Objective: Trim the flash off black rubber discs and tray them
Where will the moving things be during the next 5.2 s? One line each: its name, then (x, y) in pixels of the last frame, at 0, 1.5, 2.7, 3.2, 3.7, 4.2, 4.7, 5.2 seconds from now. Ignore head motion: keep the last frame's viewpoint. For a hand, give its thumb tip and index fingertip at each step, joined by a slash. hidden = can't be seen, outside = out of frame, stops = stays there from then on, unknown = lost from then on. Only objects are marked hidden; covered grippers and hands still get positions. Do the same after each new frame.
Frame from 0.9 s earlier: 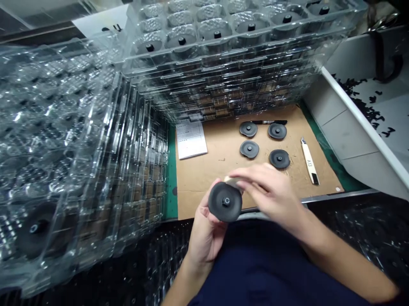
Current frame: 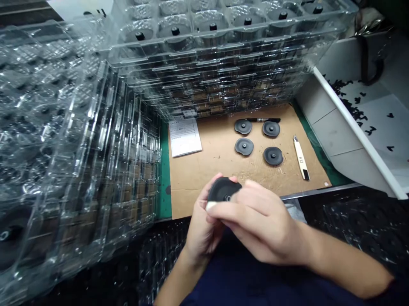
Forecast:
black rubber disc: (224, 195) (226, 224) (218, 193) (213, 195) (233, 208) (237, 212) (240, 228) (244, 214)
cream wedge-shaped sponge: (211, 207) (205, 201) (231, 198) (232, 187) (232, 181) stops
left hand: (228, 200)/(224, 176) (220, 210)/(226, 186) (217, 212)/(210, 178) (199, 208)/(206, 179) (240, 234)/(208, 196) (250, 233)/(208, 183) (259, 258)/(225, 180) (257, 242)/(223, 179)
right hand: (233, 219)/(213, 210) (229, 202)/(213, 200) (242, 209)/(227, 201) (232, 183)/(225, 178) (243, 190)/(234, 187) (252, 212)/(244, 200) (258, 241)/(272, 228) (274, 210)/(275, 214)

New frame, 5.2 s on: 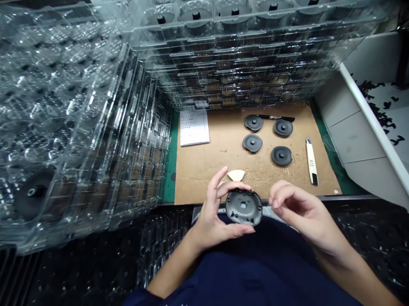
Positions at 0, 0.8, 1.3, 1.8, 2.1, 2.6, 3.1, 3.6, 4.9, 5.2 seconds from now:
black rubber disc: (243, 207) (94, 202) outside outside stops
cream wedge-shaped sponge: (236, 175) (236, 175) (236, 175) (236, 175) (236, 175) (236, 175) (236, 175) (236, 175) (217, 176) (217, 182)
black rubber disc: (252, 143) (252, 143) (252, 143) (250, 143) (247, 180) (239, 196) (228, 181) (227, 182) (210, 171) (211, 169)
left hand: (254, 235)/(227, 170) (124, 269)/(140, 256) outside (186, 228)/(201, 224) (242, 222)/(246, 209) (237, 212)/(250, 212) (229, 200)/(236, 188) (226, 196)/(227, 177) (209, 176)/(206, 167) (211, 176)/(207, 167)
right hand: (274, 208)/(275, 211) (260, 191)/(255, 188) (251, 184)/(245, 181) (248, 150)/(253, 134) (249, 186)/(240, 169) (250, 191)/(229, 191) (235, 182)/(221, 180) (229, 185)/(219, 182) (222, 171)/(218, 171) (222, 173)/(218, 174)

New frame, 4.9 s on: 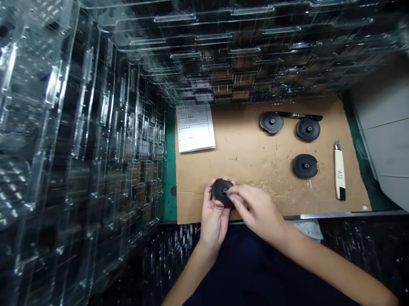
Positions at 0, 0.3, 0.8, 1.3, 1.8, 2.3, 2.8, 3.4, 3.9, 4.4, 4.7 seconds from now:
cream wedge-shaped sponge: (230, 195) (231, 203) (229, 203) (234, 198) (273, 210) (281, 224) (262, 252) (271, 256) (284, 272) (267, 275) (269, 198)
black rubber disc: (222, 192) (224, 190) (224, 191) (225, 193) (230, 202) (251, 231) (252, 241) (262, 261) (271, 273) (281, 287) (270, 264)
left hand: (221, 197)/(215, 181) (223, 196)/(216, 181) (223, 197)/(216, 181) (225, 200)/(217, 182) (224, 217)/(220, 186) (248, 268)/(237, 205) (264, 256)/(252, 207) (284, 277)/(265, 220) unknown
right hand: (236, 190)/(230, 188) (236, 192)/(230, 191) (236, 193)/(230, 192) (237, 197)/(230, 196) (277, 209)/(267, 203) (285, 226)/(274, 216) (297, 272)/(278, 259) outside/(290, 300) (318, 296)/(283, 292) (321, 296)/(292, 287) (272, 197)/(265, 190)

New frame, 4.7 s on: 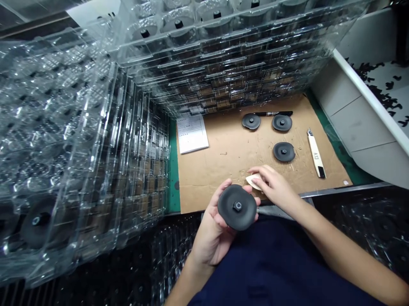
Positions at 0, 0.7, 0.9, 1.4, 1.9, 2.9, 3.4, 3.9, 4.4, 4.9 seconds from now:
cream wedge-shaped sponge: (254, 180) (265, 183) (237, 201) (241, 211) (231, 206) (242, 203) (247, 202) (225, 190) (256, 173) (210, 212)
black rubber disc: (237, 207) (239, 202) (241, 215) (238, 199) (239, 198) (243, 217) (246, 218) (239, 206) (226, 204) (227, 197)
left hand: (227, 217)/(230, 182) (231, 213)/(233, 180) (239, 208)/(236, 181) (248, 209)/(235, 179) (249, 217)/(246, 196) (229, 222)/(245, 190) (241, 214)/(247, 208) (234, 209)/(237, 189) (214, 214)/(225, 182) (231, 208)/(227, 180)
right hand: (254, 178)/(248, 174) (265, 182)/(257, 175) (259, 209)/(245, 191) (248, 214)/(231, 208) (251, 216)/(231, 215) (261, 200)/(251, 196) (256, 203)/(235, 203) (249, 194)/(231, 194) (258, 178)/(249, 166) (235, 223)/(214, 213)

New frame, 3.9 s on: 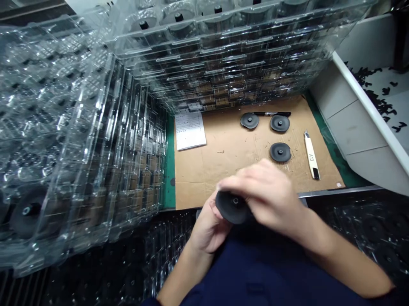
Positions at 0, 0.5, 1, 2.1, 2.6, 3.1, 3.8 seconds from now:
cream wedge-shaped sponge: (219, 187) (252, 172) (204, 208) (240, 173) stops
black rubber disc: (233, 204) (225, 201) (223, 193) (236, 194) (243, 205) (251, 217) (256, 210)
left hand: (227, 206)/(232, 187) (207, 210)/(220, 179) (225, 205)/(223, 178) (244, 210)/(210, 176) (256, 223)/(224, 170) (269, 247)/(238, 175) (272, 245)/(243, 171)
right hand: (243, 192)/(225, 192) (253, 177)/(245, 166) (227, 220)/(207, 209) (260, 191)/(253, 177) (257, 211)/(248, 196) (268, 227)/(268, 216) (272, 216)/(282, 211)

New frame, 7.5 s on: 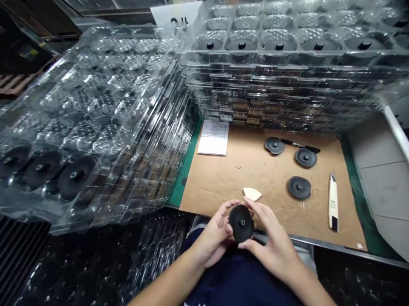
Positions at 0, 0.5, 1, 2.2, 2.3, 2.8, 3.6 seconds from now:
cream wedge-shaped sponge: (252, 194) (242, 185) (232, 176) (231, 188) (228, 219) (261, 225) (256, 218)
black rubber disc: (242, 224) (220, 185) (223, 179) (234, 203) (235, 208) (241, 225) (245, 238)
left hand: (233, 228)/(239, 203) (214, 186)/(215, 174) (222, 183)/(217, 174) (233, 211)/(233, 189) (237, 222)/(234, 193) (241, 244)/(236, 200) (233, 240)/(251, 212)
right hand: (242, 239)/(248, 200) (241, 203)/(233, 198) (232, 183)/(227, 180) (239, 212)/(228, 202) (240, 225)/(228, 213) (260, 238)/(245, 224) (260, 215)/(252, 209)

